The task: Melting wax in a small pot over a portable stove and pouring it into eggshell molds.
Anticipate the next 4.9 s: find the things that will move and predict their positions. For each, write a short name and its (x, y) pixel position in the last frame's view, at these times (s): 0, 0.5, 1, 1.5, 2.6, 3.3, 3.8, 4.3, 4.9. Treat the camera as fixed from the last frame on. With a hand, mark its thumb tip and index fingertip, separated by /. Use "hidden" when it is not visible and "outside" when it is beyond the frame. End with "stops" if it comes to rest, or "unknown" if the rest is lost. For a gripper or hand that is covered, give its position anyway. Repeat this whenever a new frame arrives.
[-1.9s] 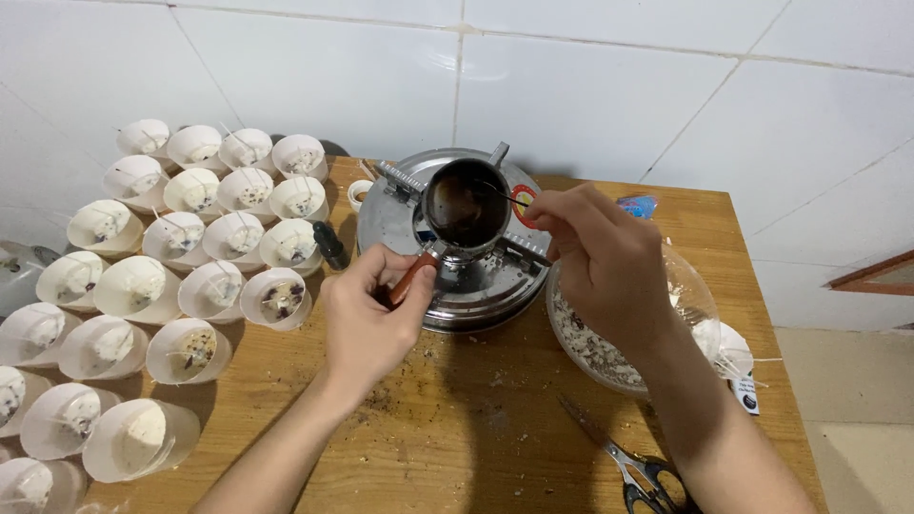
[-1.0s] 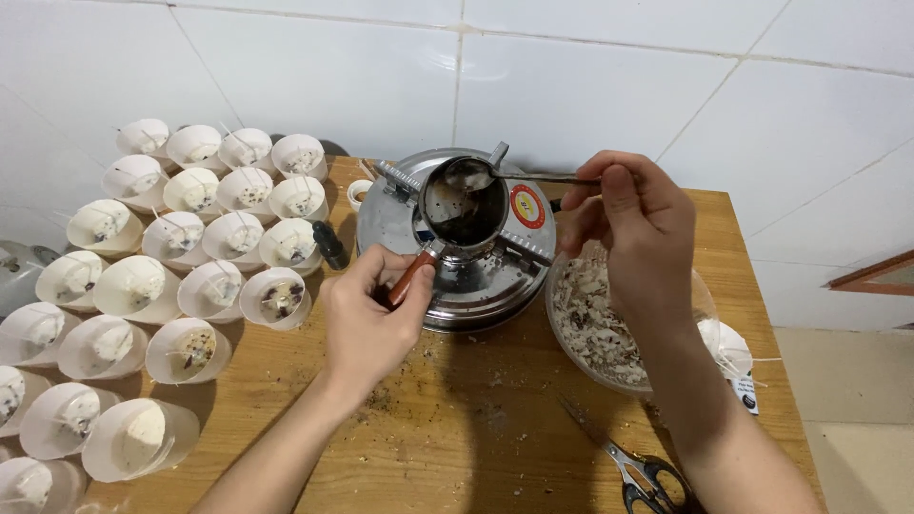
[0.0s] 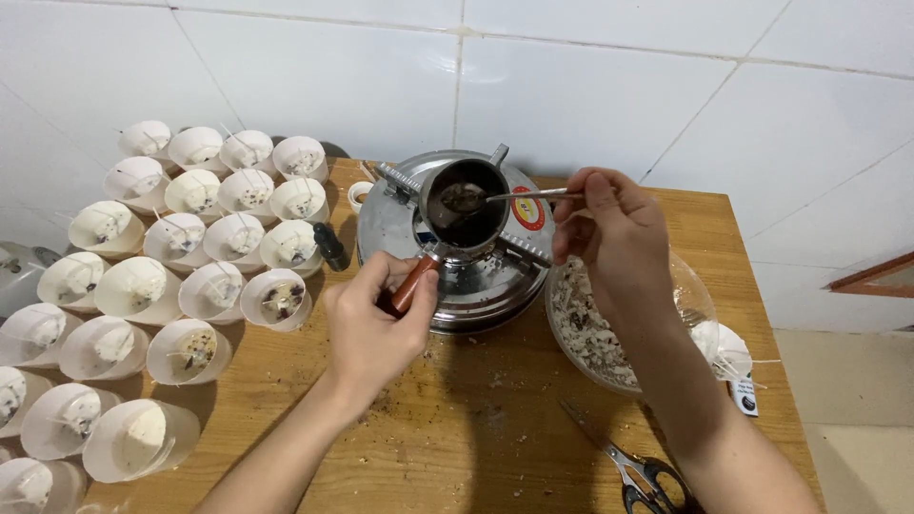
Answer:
small metal pot with wooden handle: (463, 206) (467, 209) (472, 213) (460, 205) (469, 210) (491, 322) (504, 426) stops
metal spoon: (523, 196) (536, 187) (528, 202) (526, 195) (529, 200) (542, 307) (538, 397) (555, 406) (538, 437)
left hand: (426, 275)/(421, 277) (426, 275)/(424, 274) (429, 278)/(427, 277) (418, 269)/(418, 269) (426, 278)/(424, 276) (443, 392)/(430, 413) (442, 445)/(426, 454) (452, 429)/(430, 429) (447, 435)/(427, 432)
right hand: (599, 174)/(570, 186) (608, 183)/(570, 198) (568, 202)/(549, 217) (573, 200)/(550, 207) (562, 202)/(546, 211) (553, 264)/(561, 280) (561, 399)/(562, 400) (628, 439)/(609, 421) (593, 482)/(577, 463)

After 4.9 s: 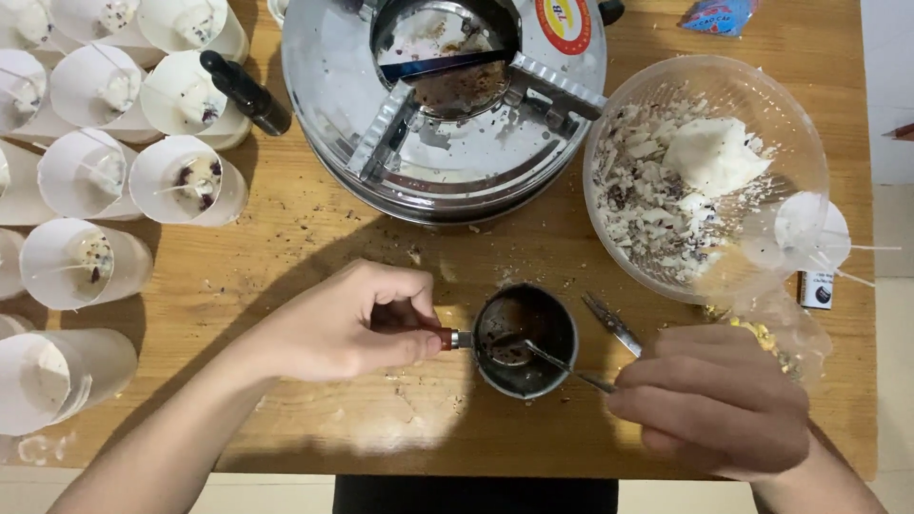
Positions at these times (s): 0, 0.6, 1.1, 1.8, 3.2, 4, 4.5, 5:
metal spoon: (564, 366) (564, 366) (555, 364) (589, 360) (570, 365) (576, 366) (563, 376) (573, 382)
right hand: (642, 435)/(614, 397) (641, 423)/(611, 396) (614, 426)/(588, 387) (654, 384)/(628, 375) (620, 381)/(601, 379) (639, 391)/(609, 380) (621, 431)/(594, 409) (647, 453)/(618, 417)

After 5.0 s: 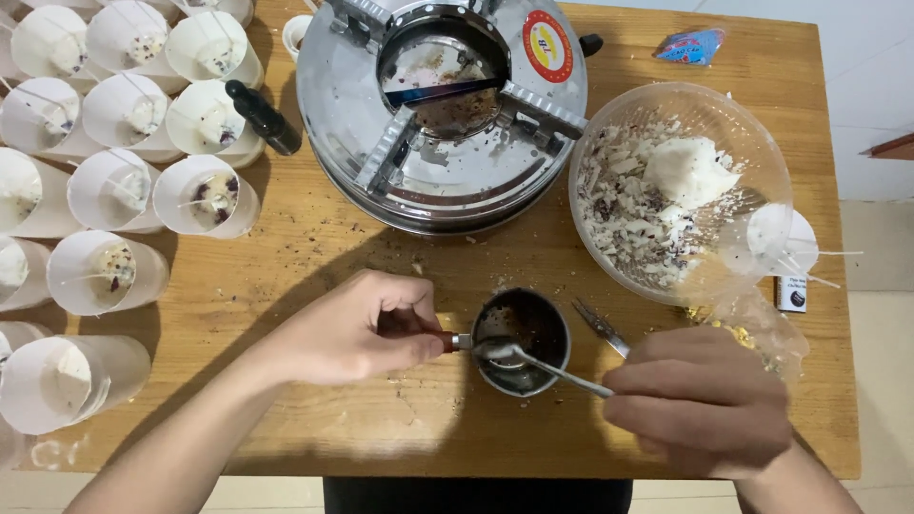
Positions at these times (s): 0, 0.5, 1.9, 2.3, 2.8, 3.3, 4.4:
small metal pot with wooden handle: (518, 343) (519, 343) (520, 345) (519, 345) (524, 322) (531, 300) (525, 271)
metal spoon: (563, 374) (566, 368) (586, 333) (556, 334) (568, 328) (569, 302) (594, 298)
left hand: (442, 348)/(417, 354) (445, 349)/(415, 353) (442, 350)/(417, 355) (443, 350)/(416, 355) (447, 337)/(405, 348) (458, 334)/(424, 347) (452, 329)/(441, 334)
right hand: (629, 434)/(605, 406) (629, 416)/(605, 396) (662, 374)/(644, 359) (603, 359)/(586, 341) (627, 367)/(604, 346) (638, 351)/(611, 327) (656, 321)/(624, 325)

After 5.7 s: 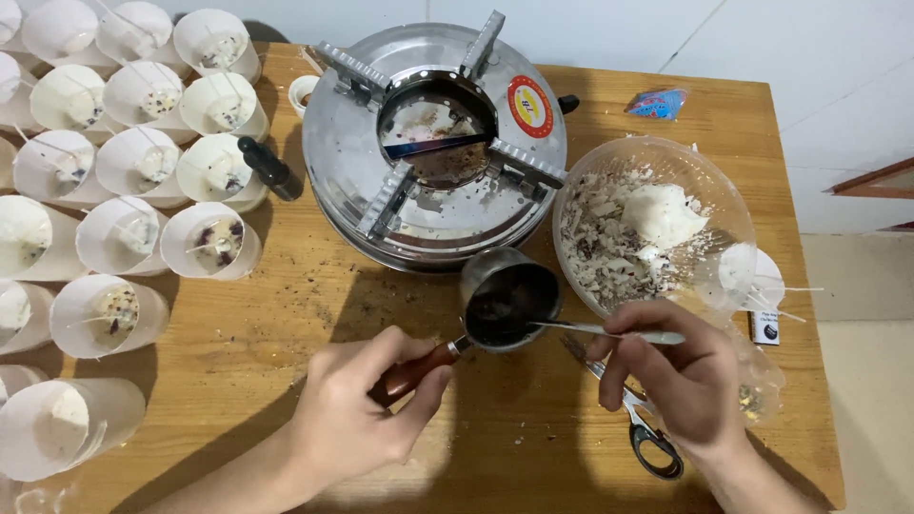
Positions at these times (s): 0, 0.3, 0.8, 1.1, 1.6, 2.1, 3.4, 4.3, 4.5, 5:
small metal pot with wooden handle: (508, 303) (511, 306) (478, 237) (456, 67) (459, 53) (424, 48) (412, 48) (424, 50) (424, 64) (423, 43)
metal spoon: (586, 328) (596, 338) (551, 257) (519, 90) (540, 52) (495, 80) (530, 56) (544, 40) (541, 34) (525, 67)
left hand: (445, 367)/(425, 372) (444, 365)/(421, 379) (403, 308)/(395, 327) (375, 127)/(346, 171) (378, 99)/(373, 119) (345, 96)/(332, 114) (331, 112)/(325, 110) (344, 107)/(340, 115) (350, 118)/(342, 120) (337, 103)/(334, 115)
right hand: (624, 340)/(614, 330) (647, 372)/(629, 356) (585, 283)/(564, 270) (586, 120)/(545, 95) (599, 58)/(563, 68) (567, 69)/(524, 75) (617, 30)/(579, 35) (632, 21)/(592, 29) (616, 21)/(576, 37) (602, 42)/(571, 49)

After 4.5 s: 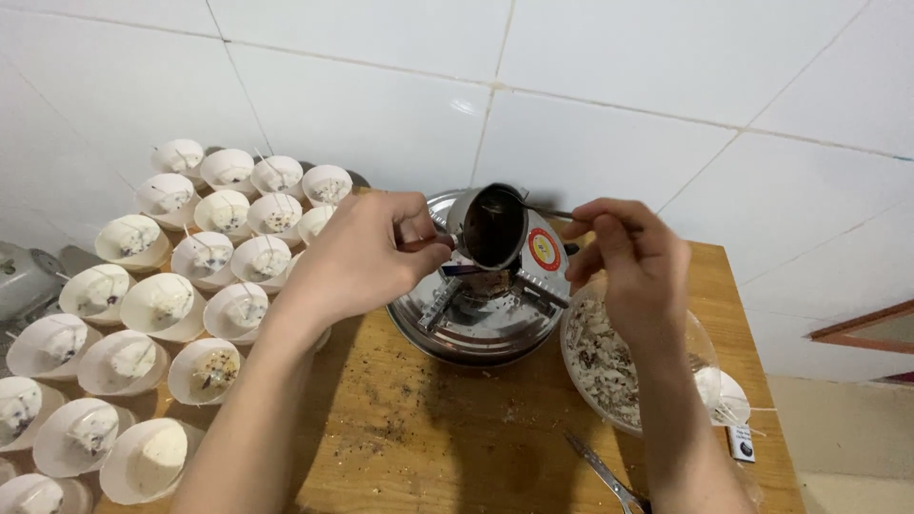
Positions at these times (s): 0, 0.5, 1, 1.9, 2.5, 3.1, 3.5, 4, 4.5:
metal spoon: (557, 214) (544, 226) (543, 227) (543, 221) (554, 215) (539, 239) (551, 215) (540, 240) (557, 212)
right hand: (602, 213)/(578, 218) (595, 218)/(575, 219) (583, 224)/(561, 233) (582, 225)/(560, 235) (606, 215)/(590, 216) (579, 227)/(562, 231) (605, 211)/(587, 212) (583, 225)/(568, 231) (605, 211)/(585, 216)

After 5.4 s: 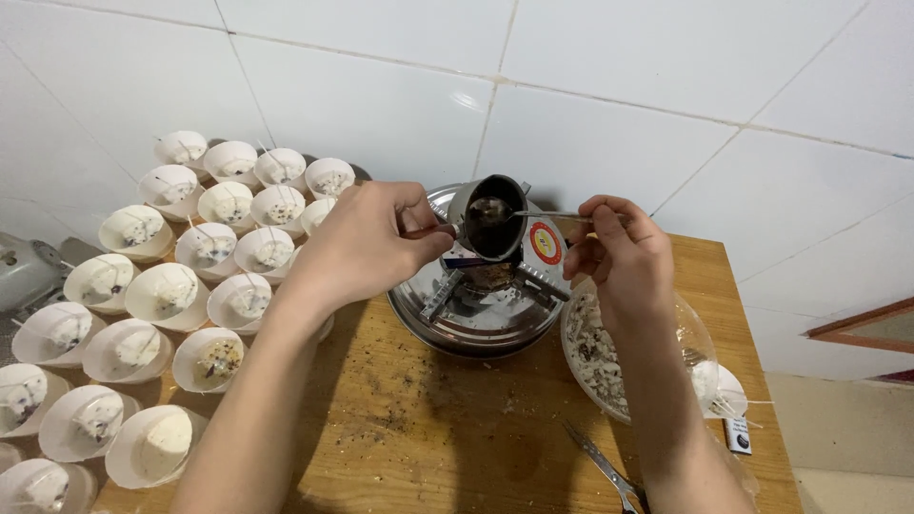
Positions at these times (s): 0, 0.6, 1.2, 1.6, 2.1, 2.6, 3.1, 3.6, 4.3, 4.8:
small metal pot with wooden handle: (490, 218) (489, 209) (489, 209) (493, 218) (490, 211) (517, 226) (491, 343) (452, 431) (381, 409) (369, 400)
metal spoon: (547, 214) (545, 229) (559, 205) (554, 209) (536, 225) (580, 213) (538, 341) (458, 431) (414, 429) (387, 434)
left hand: (441, 243)/(433, 244) (440, 238)/(433, 236) (439, 234)/(433, 240) (443, 241)/(436, 241) (436, 235)/(432, 243) (459, 240)/(457, 258) (424, 384)/(423, 396) (410, 491)/outside (381, 489)/(380, 482) (320, 483)/(323, 476)
right hand: (602, 209)/(584, 211) (589, 218)/(572, 225) (620, 205)/(600, 208) (600, 211)/(571, 220) (591, 220)/(573, 219) (625, 218)/(599, 223) (563, 316)/(546, 319) (477, 413)/(487, 426) (580, 506)/(515, 443) outside

